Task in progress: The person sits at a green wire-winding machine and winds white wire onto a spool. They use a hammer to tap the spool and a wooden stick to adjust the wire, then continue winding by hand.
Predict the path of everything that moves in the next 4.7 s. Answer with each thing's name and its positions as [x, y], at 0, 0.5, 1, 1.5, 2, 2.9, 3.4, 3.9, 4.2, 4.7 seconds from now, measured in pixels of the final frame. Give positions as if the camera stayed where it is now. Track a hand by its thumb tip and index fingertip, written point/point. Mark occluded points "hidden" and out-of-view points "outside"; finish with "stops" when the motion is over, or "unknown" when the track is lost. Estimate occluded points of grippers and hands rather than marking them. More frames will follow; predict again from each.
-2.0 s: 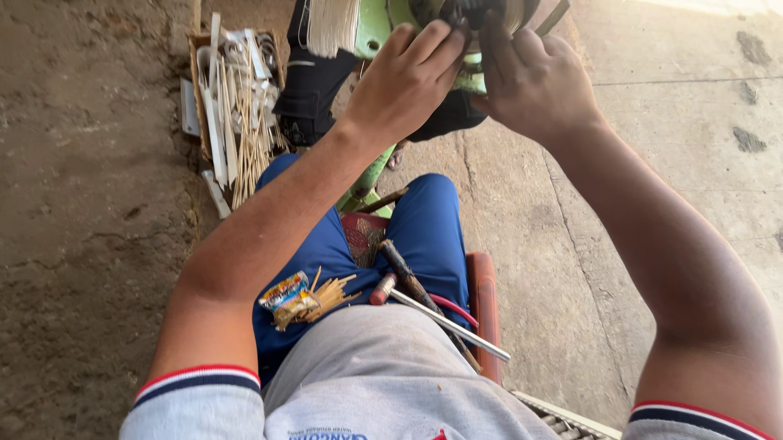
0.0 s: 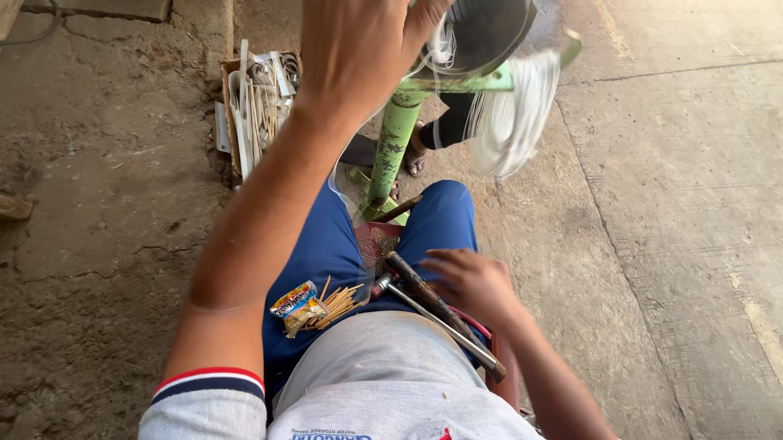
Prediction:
metal motor cylinder on green swivel mount: hidden [453, 28] [439, 37] [454, 31] [454, 28] [438, 33] stops
small hammer with steel handle: [431, 319] [431, 319] [431, 319] [431, 319] [431, 319] [431, 319] [431, 319] [431, 319] [400, 313] [406, 301]
thick dark wooden stick: [438, 306] [438, 306] [438, 306] [438, 306] [438, 306] [438, 306] [420, 305] [423, 306] [421, 302] [424, 292]
right hand: [430, 283]/[423, 262] [500, 10]/outside [469, 21]/outside [451, 85]/[449, 67] [453, 77]/[449, 48] [472, 249]/[471, 241] [438, 323]/[446, 304] [440, 324]/[448, 303] [456, 337]/[454, 300] [462, 328]/[456, 288]

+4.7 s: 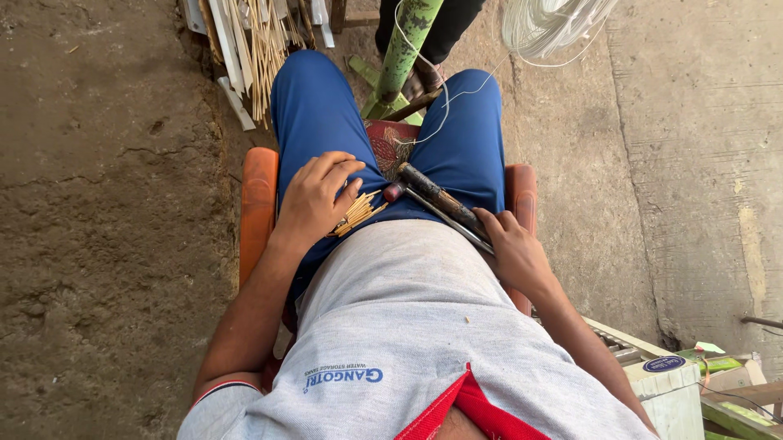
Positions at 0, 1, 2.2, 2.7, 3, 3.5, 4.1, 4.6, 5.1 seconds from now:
small hammer with steel handle: [440, 216] [390, 157] [438, 208] [432, 204] stops
thick dark wooden stick: [450, 209] [398, 134] [444, 201] [442, 200] [437, 199] [433, 194] stops
left hand: [359, 183]/[359, 168] [344, 168]/[332, 133] [405, 168]/[410, 151] [396, 177]/[406, 150] [394, 182]/[408, 147] [476, 28]/outside outside outside outside
right hand: [481, 247]/[477, 207] [438, 199]/[438, 150] [419, 208]/[442, 185] [412, 180]/[419, 160] [415, 162]/[422, 152] [512, 111]/[508, 114] [497, 111]/[496, 120] [488, 117]/[493, 119] [487, 125]/[496, 125]

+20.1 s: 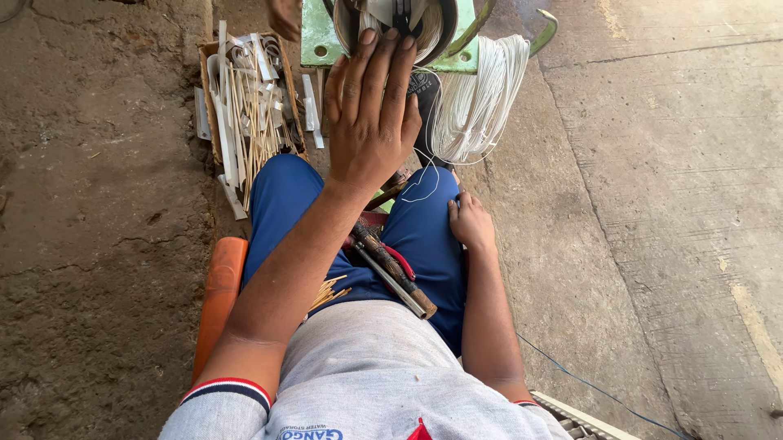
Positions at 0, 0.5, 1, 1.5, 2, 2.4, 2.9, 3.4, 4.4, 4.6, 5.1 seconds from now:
metal motor cylinder on green swivel mount: [396, 20] [396, 19] [393, 19] [390, 18] [389, 18] [390, 20] [390, 19] [417, 19] [429, 24] stops
small white wire coil: hidden hidden hidden hidden hidden hidden hidden hidden [577, 115] [542, 218] [510, 250]
left hand: [405, 95]/[407, 49] [406, 94]/[406, 48] [406, 95]/[405, 47] [407, 93]/[406, 45] [406, 94]/[405, 47] [407, 95]/[406, 46] [412, 96]/[404, 47] [413, 99]/[417, 52] [448, 191]/[445, 167] [495, 251]/[497, 210] [483, 240]/[506, 220]
right hand: [451, 201]/[461, 200] [451, 200]/[461, 200] [451, 200]/[461, 199] [451, 200]/[462, 197] [453, 200]/[463, 197] [451, 200]/[461, 196] [453, 201]/[463, 194] [552, 126]/[545, 115] [650, 79]/[620, 67] [617, 188]/[591, 177] [522, 302]/[523, 274]

